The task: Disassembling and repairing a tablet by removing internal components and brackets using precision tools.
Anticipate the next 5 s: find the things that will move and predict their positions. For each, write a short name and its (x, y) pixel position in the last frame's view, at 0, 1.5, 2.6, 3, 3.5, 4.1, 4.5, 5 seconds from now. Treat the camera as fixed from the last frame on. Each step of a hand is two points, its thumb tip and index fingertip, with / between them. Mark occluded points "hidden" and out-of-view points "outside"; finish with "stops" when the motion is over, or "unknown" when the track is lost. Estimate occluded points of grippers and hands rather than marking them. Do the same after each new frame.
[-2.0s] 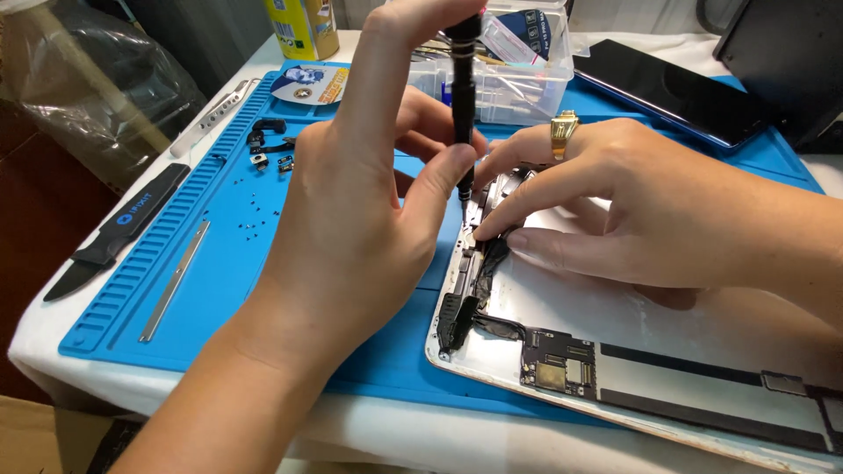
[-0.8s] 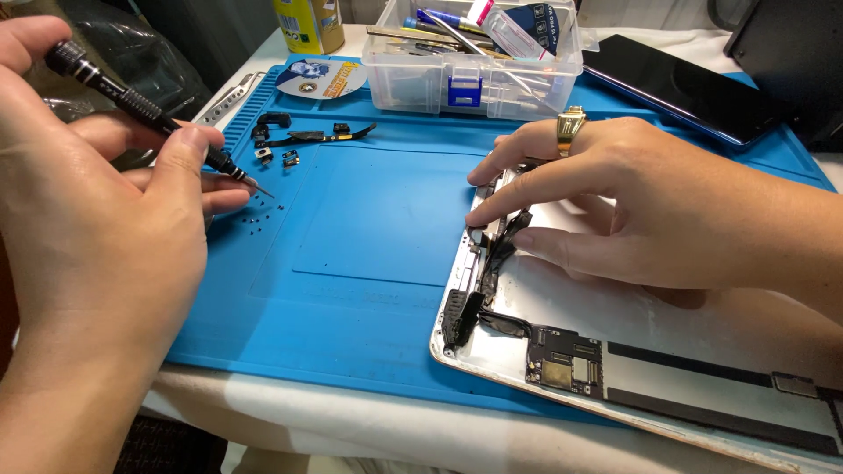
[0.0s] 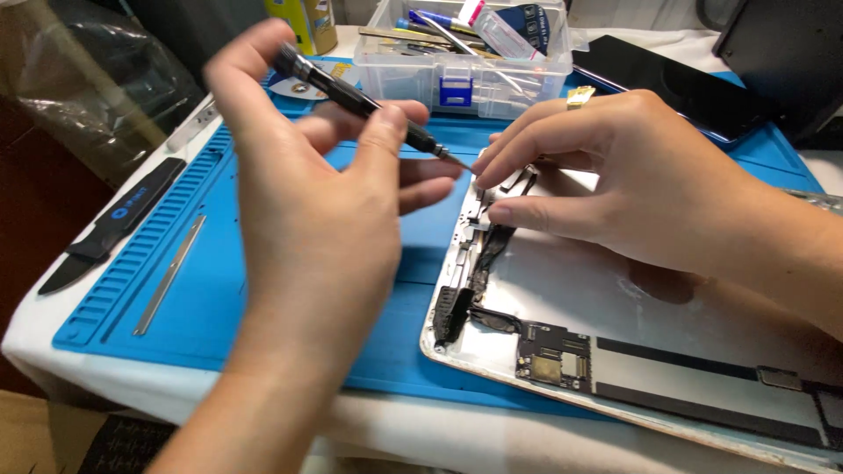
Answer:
black precision screwdriver: (369, 108) (396, 127) (401, 124) (405, 120) (415, 113) (397, 105) (417, 110) (460, 95)
left hand: (391, 117)/(290, 37) (422, 140)/(331, 55) (429, 129)/(333, 43) (421, 138)/(342, 35) (429, 137)/(363, 15) (410, 144)/outside (428, 158)/outside (449, 141)/outside
right hand: (502, 222)/(486, 202) (509, 211)/(511, 207) (509, 209)/(513, 207) (509, 211)/(510, 204) (511, 212)/(508, 207) (506, 204)/(480, 197) (501, 191)/(481, 191) (501, 204)/(478, 206)

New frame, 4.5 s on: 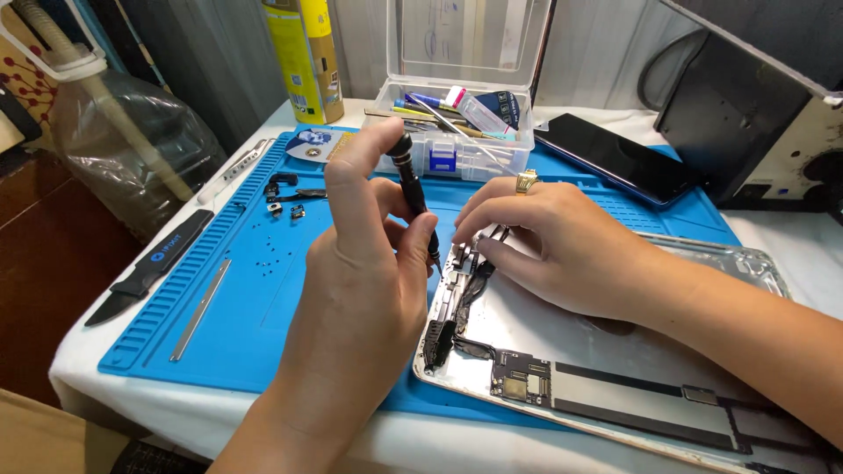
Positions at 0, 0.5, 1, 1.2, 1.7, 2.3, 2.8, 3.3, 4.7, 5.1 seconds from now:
black precision screwdriver: (415, 198) (446, 190) (441, 189) (434, 194) (421, 199) (347, 176) (311, 175) (330, 165) (451, 245) (450, 253)
left hand: (422, 229)/(383, 123) (438, 219)/(441, 113) (446, 209)/(439, 118) (449, 211)/(428, 120) (445, 213)/(408, 127) (375, 193)/(293, 103) (337, 165)/(305, 162) (354, 161)/(330, 151) (453, 255)/(460, 235) (454, 262)/(460, 244)
right hand: (481, 252)/(465, 252) (481, 263)/(462, 264) (482, 262)/(462, 266) (482, 260)/(463, 264) (485, 258)/(463, 259) (492, 251)/(465, 251) (509, 240)/(503, 232) (506, 232)/(498, 230) (498, 238)/(479, 230) (508, 241)/(482, 236)

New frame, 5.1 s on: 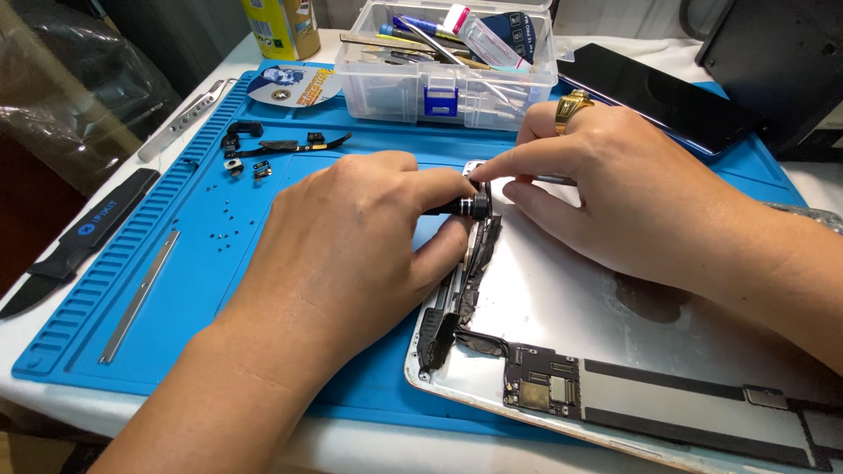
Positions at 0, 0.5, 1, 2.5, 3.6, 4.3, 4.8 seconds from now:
black precision screwdriver: (445, 207) (447, 201) hidden (77, 178) (213, 187) (238, 91) (446, 69)
left hand: (450, 219)/(458, 196) (450, 212)/(458, 183) (396, 153)/(409, 161) (96, 168)/(111, 183) (236, 182)/(136, 117) (297, 80)/(197, 3) (473, 65)/(439, 20)
right hand: (516, 191)/(485, 185) (519, 200)/(488, 186) (515, 207)/(477, 191) (547, 177)/(476, 194) (549, 177)/(479, 194) (551, 177)/(480, 193) (556, 180)/(481, 200)

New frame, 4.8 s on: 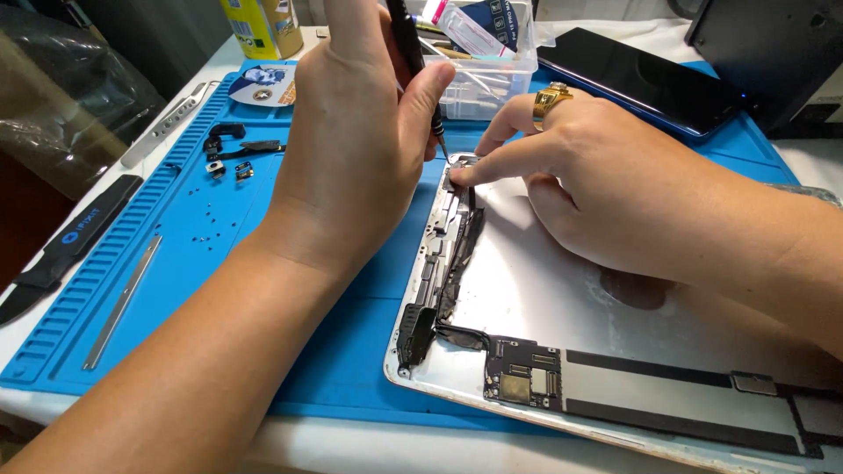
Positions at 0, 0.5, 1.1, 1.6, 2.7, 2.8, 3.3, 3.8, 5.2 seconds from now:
black precision screwdriver: (415, 63) (419, 65) (432, 74) (368, 121) (364, 128) (368, 127) (217, 112) (46, 193) (349, 171)
opened silver tablet housing: (624, 309) (624, 309) (628, 319) (628, 365) stops
left hand: (444, 58)/(402, 13) (455, 76)/outside (453, 99)/outside (400, 157)/outside (382, 174)/outside (392, 178)/(347, 1) (293, 151)/(173, 13) (75, 209)/outside (369, 171)/(264, 108)
right hand: (540, 172)/(465, 196) (536, 175)/(465, 192) (542, 185)/(454, 211) (515, 229)/(423, 266) (512, 227)/(422, 262) (515, 226)/(428, 262) (512, 225)/(426, 255) (496, 231)/(426, 249) (473, 242)/(478, 237)

